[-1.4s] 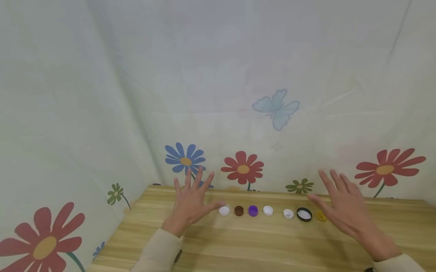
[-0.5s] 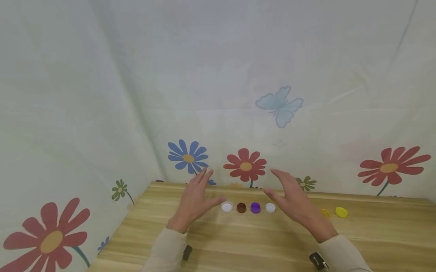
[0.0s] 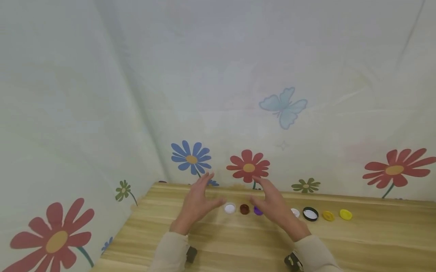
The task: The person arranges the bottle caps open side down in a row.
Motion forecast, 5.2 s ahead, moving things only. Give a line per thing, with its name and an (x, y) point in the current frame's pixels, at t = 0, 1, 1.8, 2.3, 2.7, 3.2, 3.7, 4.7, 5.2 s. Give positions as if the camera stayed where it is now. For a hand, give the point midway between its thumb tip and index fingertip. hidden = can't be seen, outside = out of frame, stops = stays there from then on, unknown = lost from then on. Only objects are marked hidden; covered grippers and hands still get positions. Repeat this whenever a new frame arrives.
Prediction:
left hand: (215, 185) (219, 195) (222, 202) (223, 204) (223, 204) (222, 206) (217, 202) (220, 202) (221, 213)
right hand: (246, 186) (225, 196) (227, 203) (228, 204) (228, 204) (226, 204) (221, 200) (223, 201) (223, 212)

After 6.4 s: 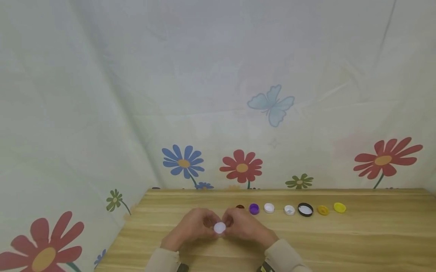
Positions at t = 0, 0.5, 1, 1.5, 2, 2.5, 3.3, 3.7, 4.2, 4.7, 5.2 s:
left hand: (216, 228) (216, 228) (217, 228) (217, 229) (219, 222) (228, 209) (232, 209) (233, 210) (230, 206) (230, 207) (234, 209)
right hand: (218, 227) (219, 228) (219, 228) (218, 229) (222, 222) (234, 203) (238, 207) (237, 208) (234, 206) (233, 207) (235, 210)

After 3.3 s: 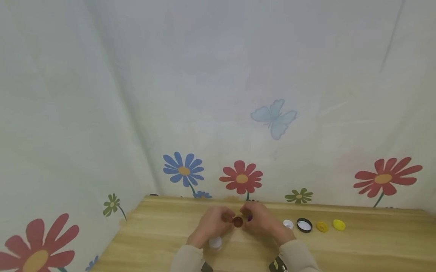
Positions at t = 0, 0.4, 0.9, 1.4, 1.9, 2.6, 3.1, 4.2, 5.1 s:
brown bottle cap: (238, 221) (238, 221) (235, 218) (235, 218) (237, 221) (235, 225) (235, 229) (233, 240) (232, 243)
left hand: (230, 219) (231, 220) (228, 216) (228, 217) (232, 219) (230, 223) (230, 228) (229, 239) (227, 242)
right hand: (236, 217) (235, 218) (232, 216) (231, 217) (233, 221) (232, 221) (232, 228) (231, 240) (231, 243)

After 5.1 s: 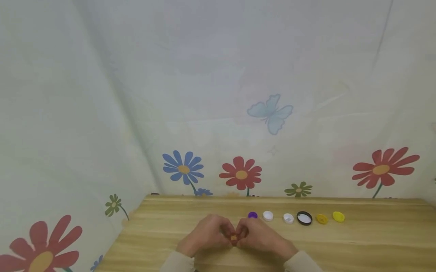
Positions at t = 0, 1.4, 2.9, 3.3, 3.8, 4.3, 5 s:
purple bottle cap: (253, 215) (253, 217) (250, 218) (250, 219) (249, 223) (249, 229) (249, 237)
left hand: (229, 238) (243, 213) (244, 217) (246, 219) (244, 222) (243, 231) (243, 239)
right hand: (232, 239) (248, 209) (246, 217) (247, 219) (245, 221) (245, 229) (245, 239)

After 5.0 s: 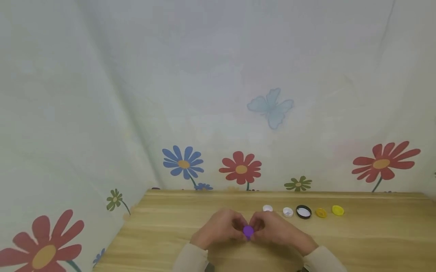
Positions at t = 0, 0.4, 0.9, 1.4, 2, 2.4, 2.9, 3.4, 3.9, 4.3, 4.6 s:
white cap with pink print: (268, 209) (268, 209) (268, 209) (268, 209) (268, 209) (267, 209) (268, 210) (266, 211) (271, 216) (271, 219) (270, 223)
left hand: (243, 233) (243, 232) (243, 231) (248, 216) (256, 207) (260, 207) (259, 208) (258, 209) (264, 215) (263, 214) (263, 221)
right hand: (245, 233) (245, 232) (245, 232) (254, 215) (262, 204) (264, 206) (264, 208) (262, 210) (266, 217) stops

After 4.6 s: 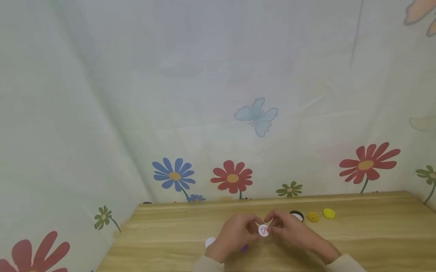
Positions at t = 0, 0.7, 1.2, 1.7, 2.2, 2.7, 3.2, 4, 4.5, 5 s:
white cap with pink print: (263, 230) (263, 235) (261, 237) (261, 240) stops
left hand: (257, 229) (257, 235) (255, 236) (256, 239) (256, 240) (260, 221) (265, 215) (272, 216) (271, 216) (269, 212)
right hand: (261, 224) (259, 235) (258, 236) (257, 239) (257, 240) (265, 224) (272, 215) (275, 217) (273, 216) (270, 212)

